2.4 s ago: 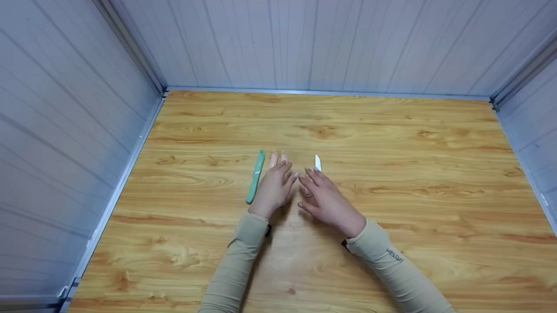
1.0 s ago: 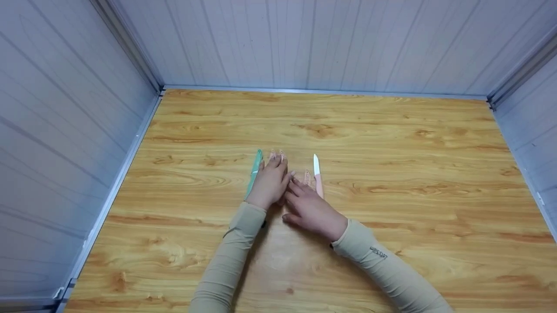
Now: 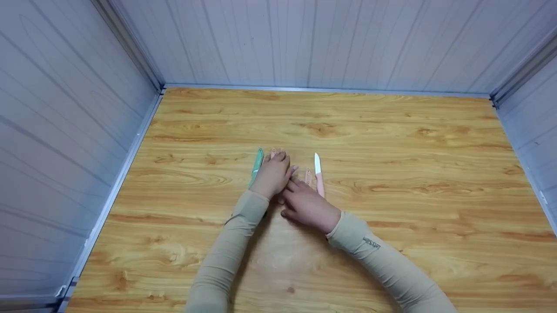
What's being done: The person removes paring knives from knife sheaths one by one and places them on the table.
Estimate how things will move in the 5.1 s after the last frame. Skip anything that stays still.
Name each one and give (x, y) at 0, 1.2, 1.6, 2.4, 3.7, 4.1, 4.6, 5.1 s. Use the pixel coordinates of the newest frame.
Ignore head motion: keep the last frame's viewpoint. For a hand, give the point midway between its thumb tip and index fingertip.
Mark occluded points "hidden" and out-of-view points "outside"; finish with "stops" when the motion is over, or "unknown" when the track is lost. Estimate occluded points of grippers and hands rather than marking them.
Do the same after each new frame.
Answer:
left hand: (290, 160) (289, 160) (288, 161) (286, 167) (291, 162) (299, 163) (301, 167) (305, 169)
right hand: (278, 201) (276, 195) (278, 195) (287, 195) (298, 192) (304, 188) (316, 181) (322, 179)

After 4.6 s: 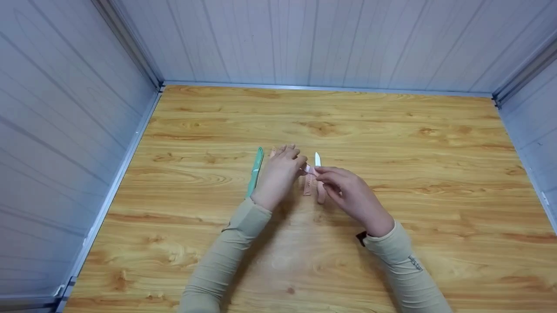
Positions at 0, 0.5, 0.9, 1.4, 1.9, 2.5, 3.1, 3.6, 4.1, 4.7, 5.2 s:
pink paring knife with white blade: (312, 171) (318, 171) (321, 171) (327, 170) (332, 170) (336, 170) stops
pink knife sheath: (304, 169) (308, 170) (312, 170) (318, 171) (324, 171) (327, 172) (330, 172) (328, 172) (327, 172) (325, 173) (323, 174)
left hand: (302, 167) (305, 169) (309, 169) (318, 167) (324, 166) (328, 168) (331, 167) (329, 167) (327, 169) stops
right hand: (317, 181) (323, 180) (328, 175) (334, 171) (336, 170) (339, 169) (339, 169) (339, 168) (339, 169) (341, 171) (344, 173)

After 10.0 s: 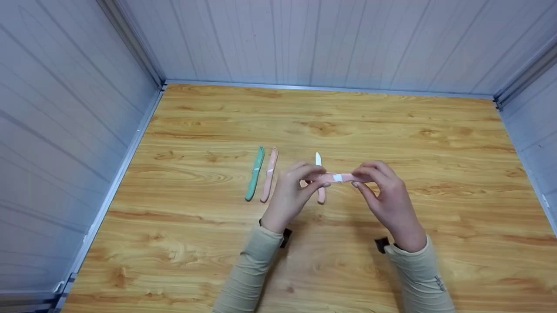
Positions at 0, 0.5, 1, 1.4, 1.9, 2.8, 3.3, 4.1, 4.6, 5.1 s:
pink paring knife with white blade: (342, 177) (342, 178) (343, 178) (344, 178) (345, 178) (348, 177) (350, 176) (362, 172) stops
pink knife sheath: (323, 177) (323, 177) (323, 178) (322, 177) (321, 177) (320, 176) (318, 175) (307, 171) (309, 172) (310, 176)
left hand: (325, 175) (324, 175) (325, 176) (324, 175) (324, 175) (321, 174) (320, 173) (311, 167) (315, 170) (314, 173)
right hand: (350, 178) (351, 178) (351, 178) (352, 178) (353, 178) (356, 177) (357, 176) (368, 171) (361, 173) (359, 175)

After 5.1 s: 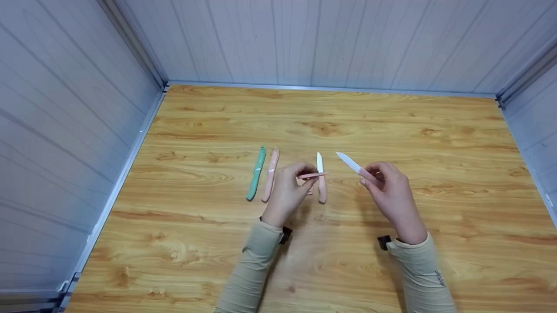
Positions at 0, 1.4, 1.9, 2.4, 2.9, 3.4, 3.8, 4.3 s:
pink paring knife with white blade: (360, 171) (358, 175) (352, 174) (349, 174) stops
pink knife sheath: (311, 176) (330, 175) (334, 177) stops
left hand: (315, 173) (325, 166) (330, 168) (331, 171) stops
right hand: (360, 175) (354, 177) (349, 176) (344, 177) stops

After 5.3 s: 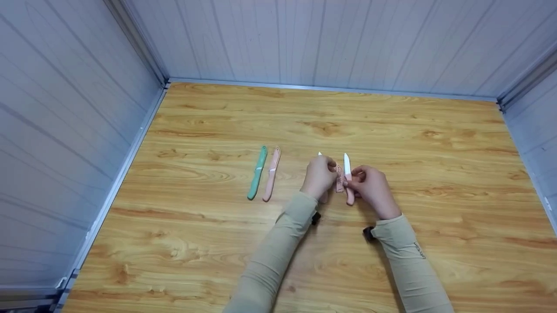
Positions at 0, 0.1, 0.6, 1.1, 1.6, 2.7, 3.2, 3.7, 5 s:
left hand: (333, 168) (334, 168) (337, 167) (336, 166) (327, 160) (283, 157) (277, 155) stops
right hand: (345, 178) (345, 178) (346, 178) (348, 179) (349, 179) (317, 182) (291, 193) (277, 200) (266, 199)

